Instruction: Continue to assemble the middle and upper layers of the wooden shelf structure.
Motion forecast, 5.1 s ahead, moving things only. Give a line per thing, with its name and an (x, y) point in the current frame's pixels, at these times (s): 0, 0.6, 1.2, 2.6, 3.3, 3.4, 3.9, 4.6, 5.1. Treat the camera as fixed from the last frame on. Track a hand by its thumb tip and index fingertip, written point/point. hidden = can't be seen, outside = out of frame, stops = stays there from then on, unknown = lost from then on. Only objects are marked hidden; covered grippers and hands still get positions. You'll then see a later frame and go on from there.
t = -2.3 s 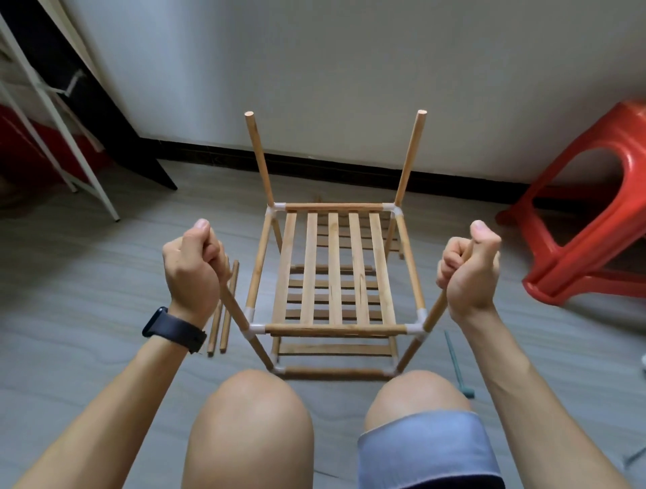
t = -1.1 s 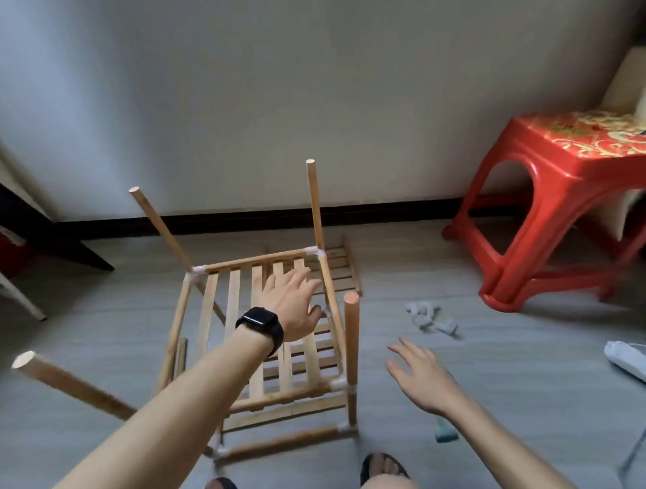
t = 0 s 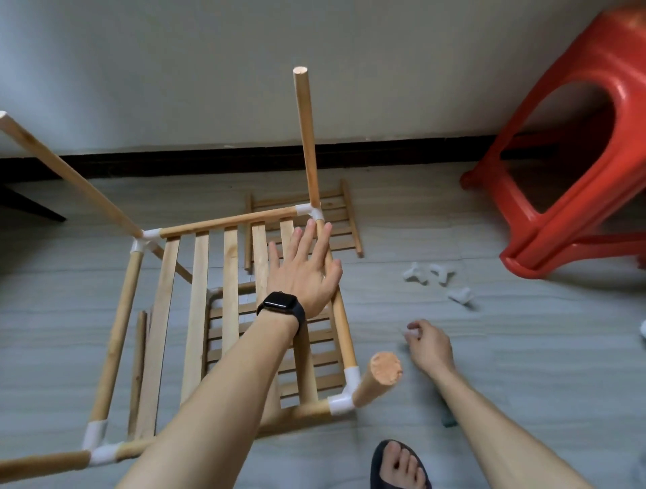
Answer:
white plastic corner connector: (412, 332) (426, 252) (396, 292) (371, 347) (370, 340) stops
white plastic corner connector: (415, 274) (415, 274) (415, 274) (415, 274) (415, 274) (415, 274) (415, 274) (419, 251) (425, 213)
left hand: (337, 257)/(329, 222) (381, 212)/(398, 154) (422, 435)/(381, 341) (353, 435)/(342, 350) (285, 242)/(268, 213) (303, 247)/(280, 204) (335, 247)/(318, 224) (330, 249)/(318, 220) (304, 247)/(298, 210)
right hand: (410, 334)/(410, 330) (438, 171)/(413, 238) (423, 202)/(370, 253) (383, 357)/(344, 320) (469, 259)/(447, 262) (451, 295)/(443, 293) (408, 301)/(410, 280) (400, 314)/(396, 305) (433, 216)/(425, 202)

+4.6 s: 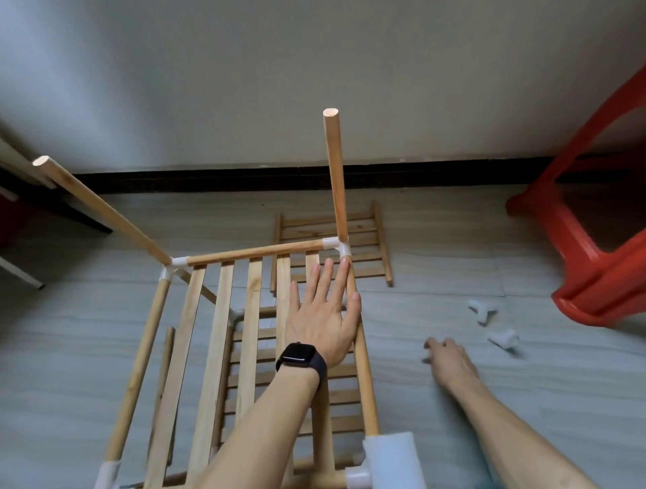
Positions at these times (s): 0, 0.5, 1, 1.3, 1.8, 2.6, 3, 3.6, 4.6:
wooden slatted shelf frame: (247, 373) (247, 373) (245, 386) (225, 399) (224, 377) (222, 398) (171, 468) (149, 437) (163, 443)
white plastic corner connector: (394, 464) (394, 464) (387, 483) outside (267, 464) outside hidden outside outside
white plastic corner connector: (458, 302) (471, 281) (408, 381) (369, 387) (309, 396) (379, 113) (379, 217) (306, 345) (326, 416)
left hand: (354, 292)/(343, 257) (325, 294)/(321, 251) outside outside outside outside unknown
right hand: (431, 355)/(427, 343) (474, 284)/(464, 265) (404, 431)/(375, 407) (358, 462)/(329, 459) (283, 463)/(265, 415) (375, 125)/(381, 140) (374, 239)/(381, 254) (299, 363)/(305, 370) (330, 428)/(323, 371)

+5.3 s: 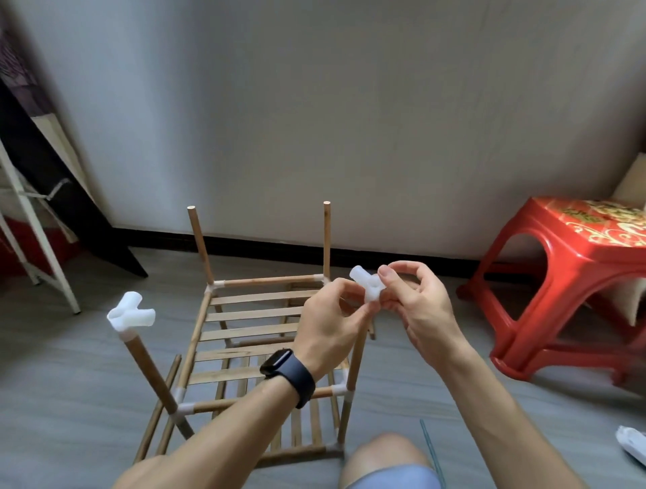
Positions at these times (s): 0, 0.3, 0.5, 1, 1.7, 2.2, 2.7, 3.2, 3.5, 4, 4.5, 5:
wooden slatted shelf frame: (264, 343) (264, 343) (264, 343) (264, 343) (269, 336) (269, 338) (273, 338) (275, 340) (278, 351) (278, 351) (278, 351) (291, 346)
white plastic corner connector: (129, 317) (129, 317) (129, 317) (129, 317) (138, 309) (144, 309) (144, 306) (139, 310) (169, 320) (166, 303) (163, 287) (160, 272)
white plastic corner connector: (367, 282) (361, 288) (361, 295) (363, 300) (356, 294) (355, 292) (357, 297) (367, 300) (386, 312) (384, 340) (384, 340) (311, 374)
white plastic corner connector: (455, 385) (455, 385) (455, 385) (455, 385) (455, 385) (455, 385) (455, 385) (455, 385) (455, 385) (436, 390) (415, 394) (405, 268)
left hand: (378, 300)/(367, 291) (355, 289)/(352, 268) (357, 298)/(354, 283) (358, 309)/(349, 294) (139, 293)/(156, 290) (144, 296)/(152, 304) (152, 291)/(155, 295) (272, 265)/(268, 240) (336, 313)/(331, 290) (353, 302)/(345, 280) (352, 309)/(338, 282) (355, 296)/(349, 297)
right hand: (382, 269)/(384, 265) (373, 267)/(365, 269) (372, 272)/(361, 274) (375, 283)/(350, 318) (354, 278)/(351, 319) (359, 277)/(355, 314) (386, 279)/(359, 324) (361, 289)/(358, 323) (408, 304)/(374, 333) (419, 361)/(428, 352) (422, 399)/(422, 394) (417, 266)/(402, 274)

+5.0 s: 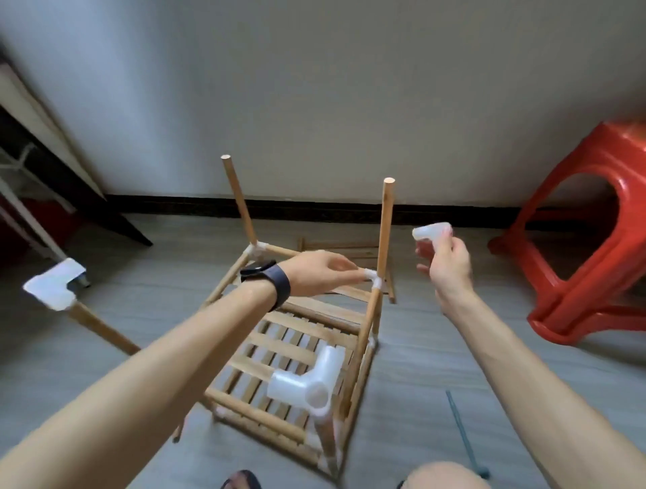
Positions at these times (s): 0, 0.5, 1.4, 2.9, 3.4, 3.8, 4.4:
wooden slatted shelf frame: (293, 333) (248, 389) (196, 378) (229, 375) stops
white plastic corner connector: (55, 285) hidden outside (82, 190) stops
white plastic corner connector: (311, 383) (292, 453) outside outside stops
white plastic corner connector: (433, 234) (418, 191) (337, 290) (356, 299) (336, 318) (335, 326) (317, 365)
left hand: (368, 274)/(360, 273) (326, 429)/(322, 402) outside/(62, 343) (354, 288)/(351, 243) (337, 301)/(345, 273) (359, 327)/(325, 293) (317, 341)/(312, 314)
right hand: (448, 228)/(428, 238) (441, 179)/(420, 188) (388, 266)/(365, 282) (359, 277)/(356, 271) (344, 262)/(332, 310) (364, 279)/(349, 292) (343, 300)/(324, 294)

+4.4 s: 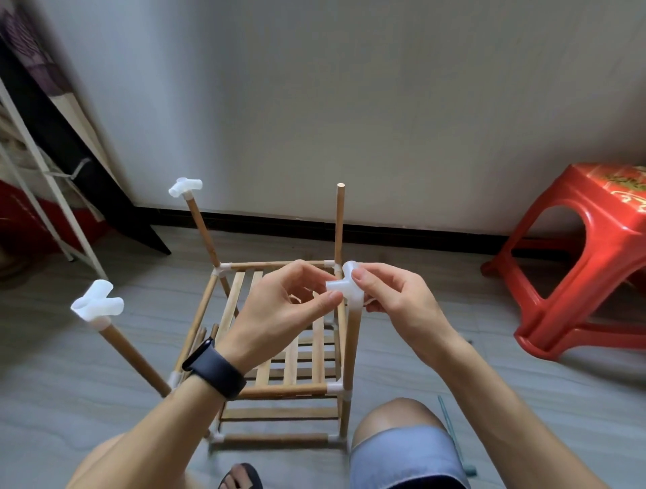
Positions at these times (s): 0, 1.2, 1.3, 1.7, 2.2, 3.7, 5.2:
wooden slatted shelf frame: (275, 325) (275, 325) (275, 325) (260, 329) (259, 336) (262, 322) (279, 322)
white plastic corner connector: (185, 188) (185, 188) (185, 188) (170, 187) (204, 179) (310, 175) (337, 177)
white plastic corner connector: (97, 305) (97, 305) (97, 305) (86, 293) (111, 260) (164, 187) hidden
white plastic corner connector: (347, 286) (344, 298) (345, 296) (350, 289) (306, 327) (131, 294) hidden
left hand: (339, 296)/(334, 282) (335, 315)/(327, 303) (336, 313)/(332, 299) (125, 278)/(104, 261) (118, 253)/(117, 249) (142, 274)/(151, 282) (358, 296)/(355, 269)
right hand: (357, 272)/(343, 270) (344, 295)/(343, 332) (342, 291)/(343, 332) (355, 271)/(338, 304) (300, 314)/(298, 334) (357, 283)/(358, 304) (449, 355)/(454, 334)

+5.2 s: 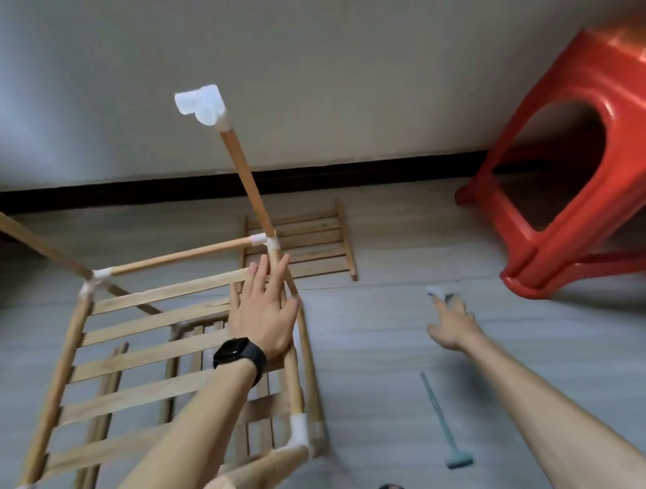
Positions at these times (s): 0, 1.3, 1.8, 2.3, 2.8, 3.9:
white plastic corner connector: (439, 293) (261, 307) (218, 395) (200, 455) (179, 459) outside
left hand: (297, 293)/(286, 252) outside/(200, 379) outside outside outside/(139, 485) (236, 294)/(215, 264)
right hand: (430, 328)/(433, 297) (170, 486)/(213, 332) outside/(137, 483) outside/(199, 457) (149, 481)/outside (183, 115)/(195, 71)

